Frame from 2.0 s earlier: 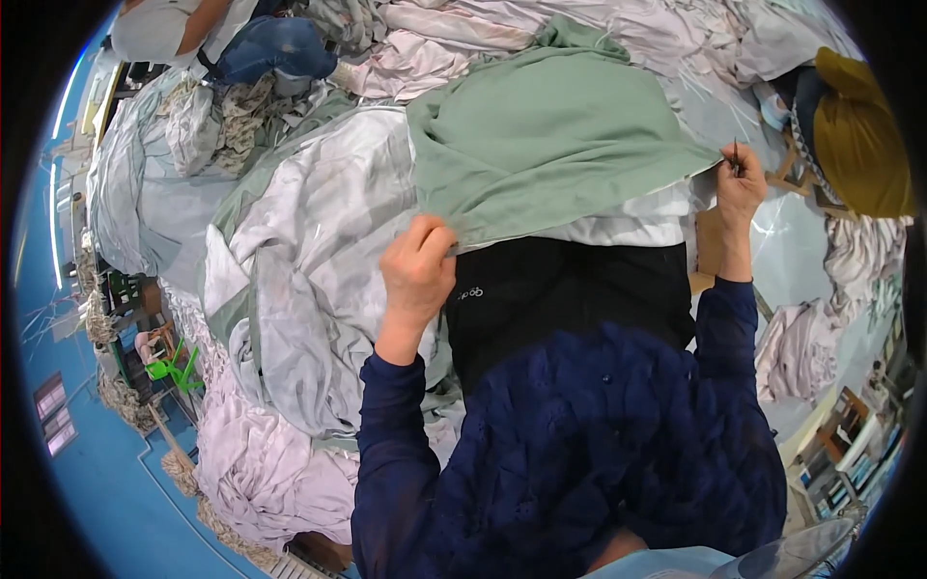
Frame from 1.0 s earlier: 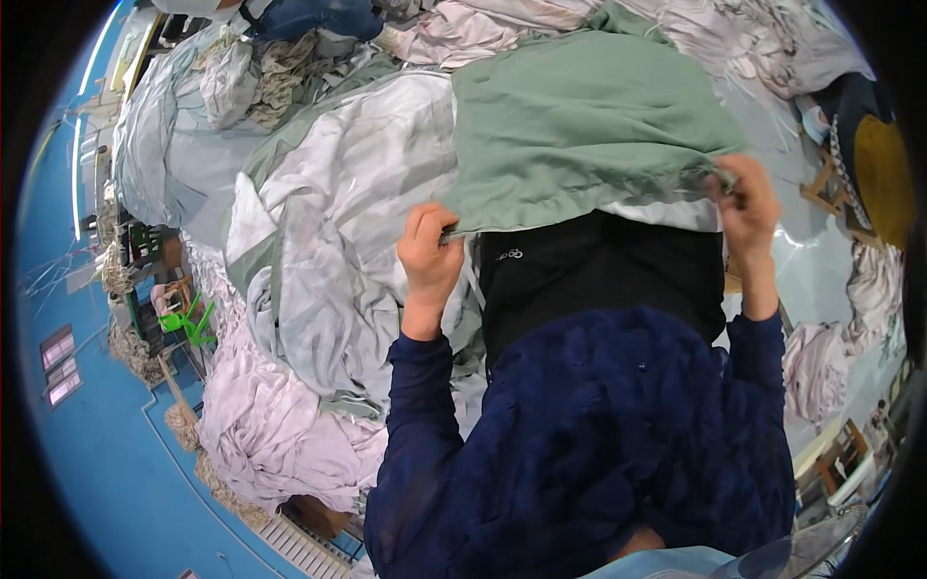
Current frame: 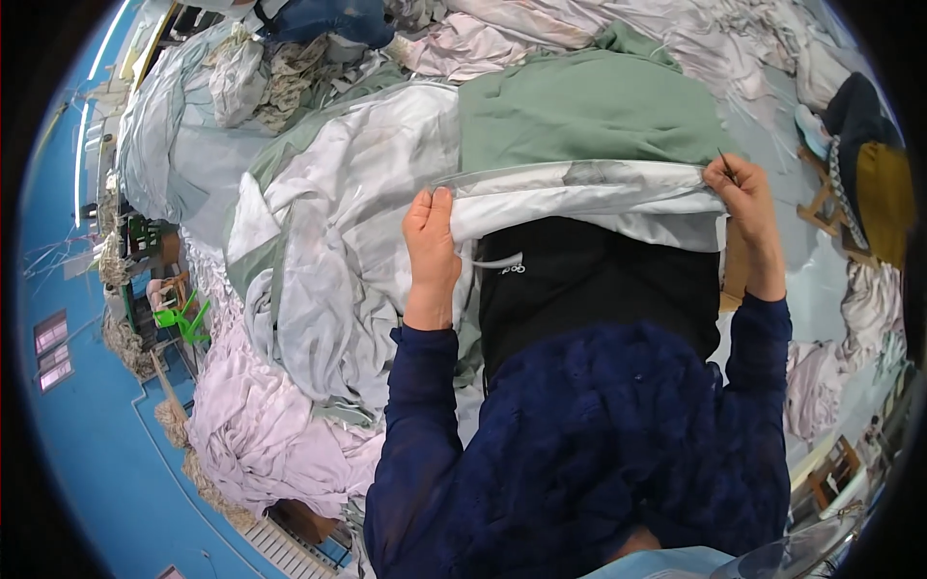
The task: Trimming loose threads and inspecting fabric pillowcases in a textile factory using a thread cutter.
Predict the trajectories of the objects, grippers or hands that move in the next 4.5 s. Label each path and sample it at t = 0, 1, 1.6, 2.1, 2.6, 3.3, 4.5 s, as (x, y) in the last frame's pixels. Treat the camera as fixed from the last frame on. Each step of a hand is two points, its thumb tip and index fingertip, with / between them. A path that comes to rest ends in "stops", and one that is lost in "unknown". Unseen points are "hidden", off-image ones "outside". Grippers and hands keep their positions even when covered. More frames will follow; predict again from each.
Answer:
left hand: (442, 187)/(450, 196) (541, 181)/(543, 160) (542, 166)/(541, 169) (545, 161)/(547, 167) (552, 162)/(546, 161) (406, 173)/(405, 167) (525, 180)/(525, 180)

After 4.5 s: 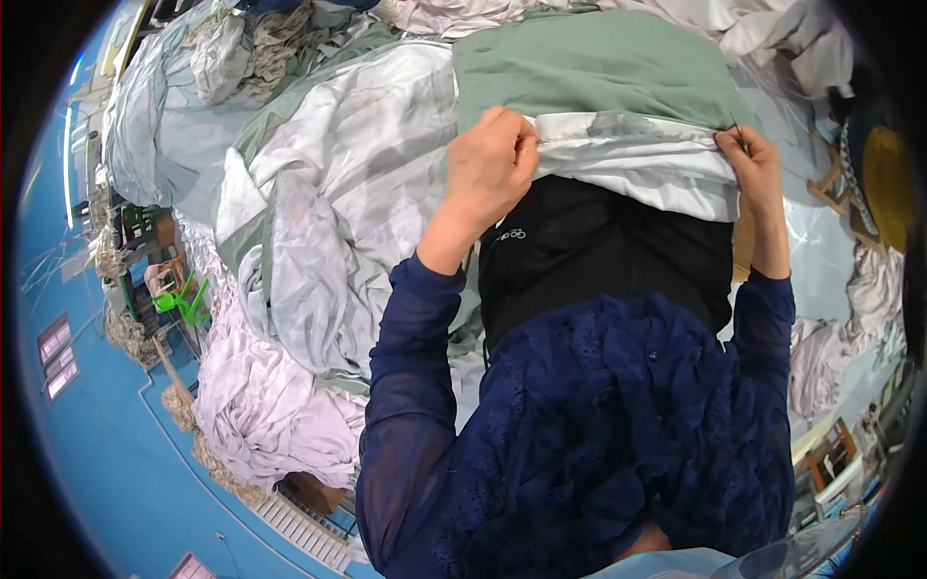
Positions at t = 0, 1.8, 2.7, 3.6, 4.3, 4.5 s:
green and white-grey fabric cover: (597, 104) (596, 91) (600, 92) (604, 85) (603, 76) (606, 72)
small black thread cutter: (739, 138) (548, 134) (545, 133) (556, 119) (598, 102) (590, 96)
right hand: (719, 136)/(720, 146) (569, 145)/(560, 126) (566, 144)/(557, 127) (545, 131)/(563, 117) (579, 113)/(588, 124) (573, 111)/(581, 122)

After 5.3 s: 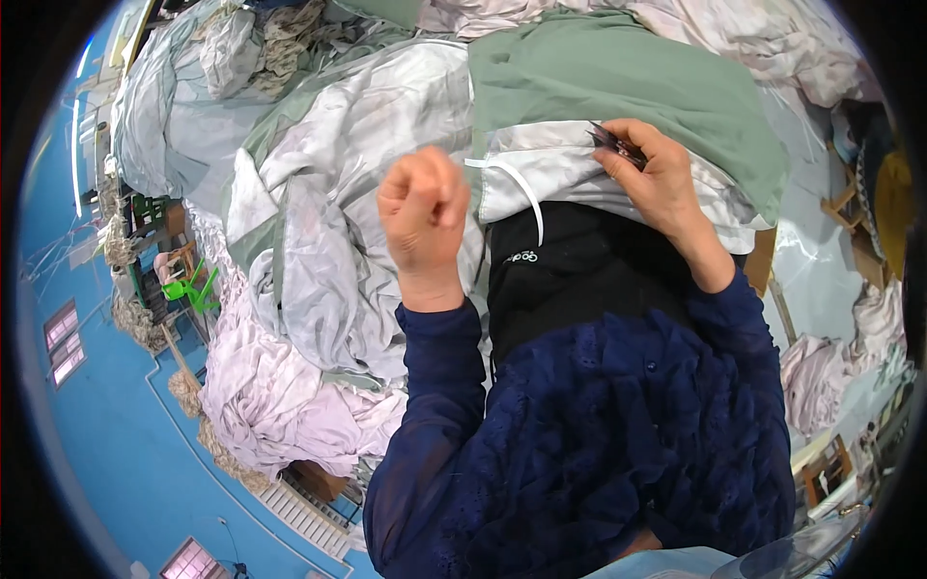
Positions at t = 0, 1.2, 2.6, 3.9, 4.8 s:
green and white-grey fabric cover: (616, 113) (594, 106) (622, 112) (678, 138) (662, 117)
small black thread cutter: (613, 143) (595, 156) (661, 239) (802, 283) (815, 192)
left hand: (431, 174)/(435, 194) (492, 144)/(489, 147) (644, 228)/(644, 230) (564, 139)/(567, 114) (501, 123)/(491, 123)
right hand: (602, 156)/(605, 133) (579, 157)/(582, 150) (623, 236)/(627, 194) (787, 266)/(813, 240) (795, 185)/(793, 193)

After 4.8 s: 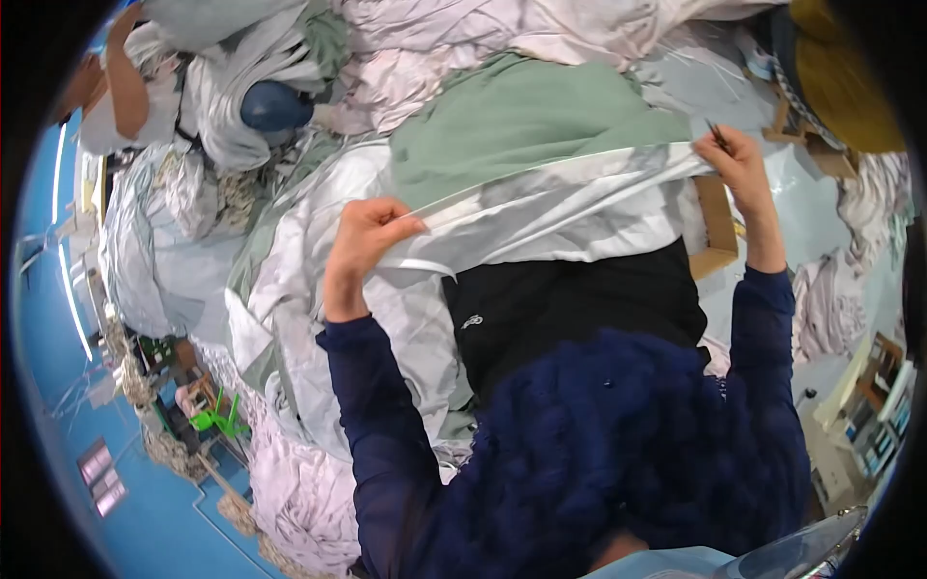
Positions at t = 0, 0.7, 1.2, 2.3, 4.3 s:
green and white-grey fabric cover: (536, 159) (512, 163) (524, 156) (521, 156) (572, 180)
small black thread cutter: (720, 139) (711, 142) (697, 151) (664, 182) hidden
left hand: (412, 224)/(405, 226) (376, 192)/(381, 194) (408, 177)/(397, 171) (506, 243)/(498, 247) (321, 254)/(316, 247)
right hand: (697, 145)/(700, 153) (690, 145)/(692, 152) (676, 152)/(681, 161) (639, 185)/(637, 163) unknown

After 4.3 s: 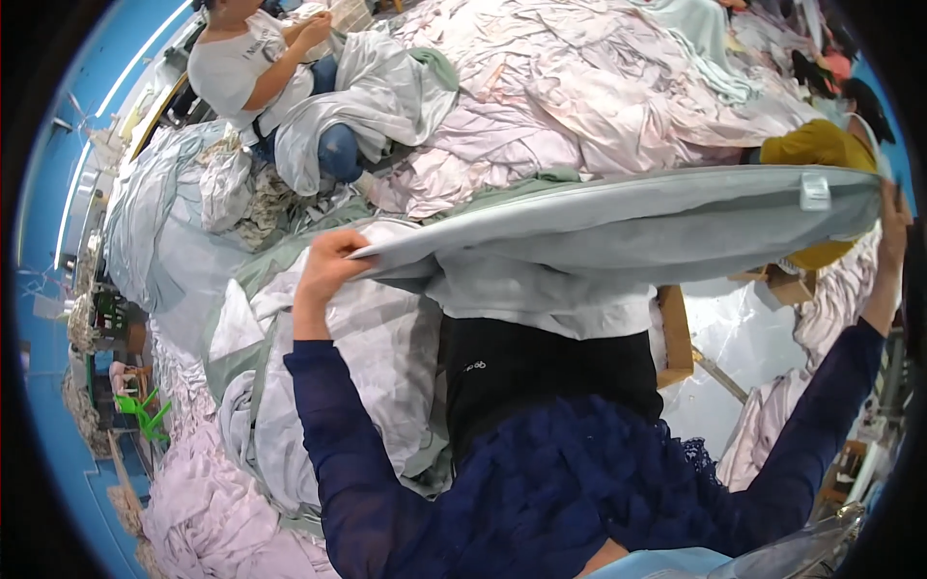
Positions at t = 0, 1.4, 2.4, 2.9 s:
green and white-grey fabric cover: (579, 246) (532, 269) (520, 230) (582, 233)
left hand: (371, 263)/(370, 256) (382, 309)/(380, 307) (499, 267)/(497, 255) (456, 218)/(453, 213)
right hand: (881, 197)/(884, 174) (773, 268)/(771, 272) (539, 255)/(536, 242) (818, 179)/(805, 150)

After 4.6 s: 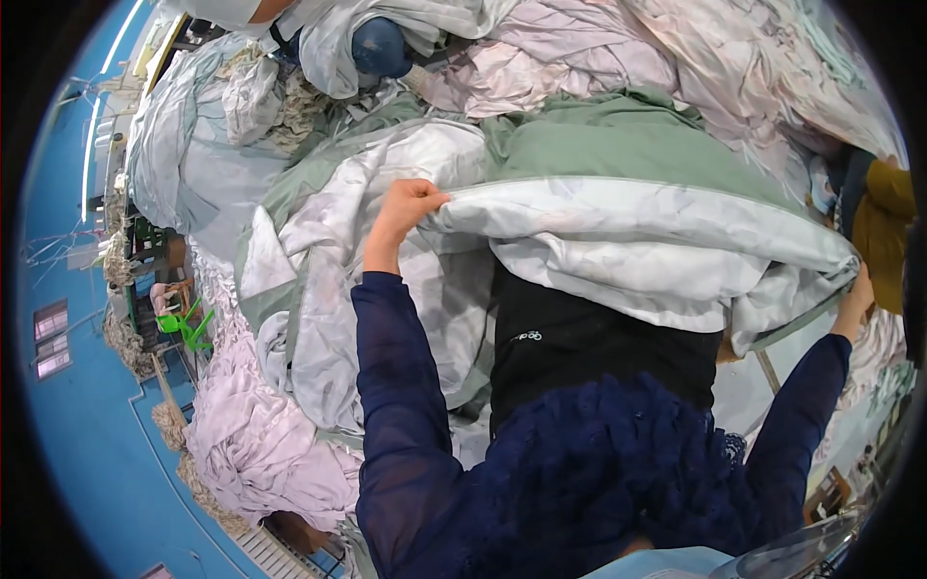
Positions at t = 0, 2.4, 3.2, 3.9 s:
green and white-grey fabric cover: (616, 210) (567, 193) (665, 174) (601, 204)
small black thread cutter: hidden (861, 104) (742, 311) (745, 227)
left hand: (445, 195)/(440, 202) (234, 165)/(205, 138) (571, 197)/(556, 145) (530, 227)/(509, 187)
right hand: (861, 262)/(858, 265) (824, 116)/(816, 108) (738, 284)/(751, 263) (733, 221)/(727, 210)

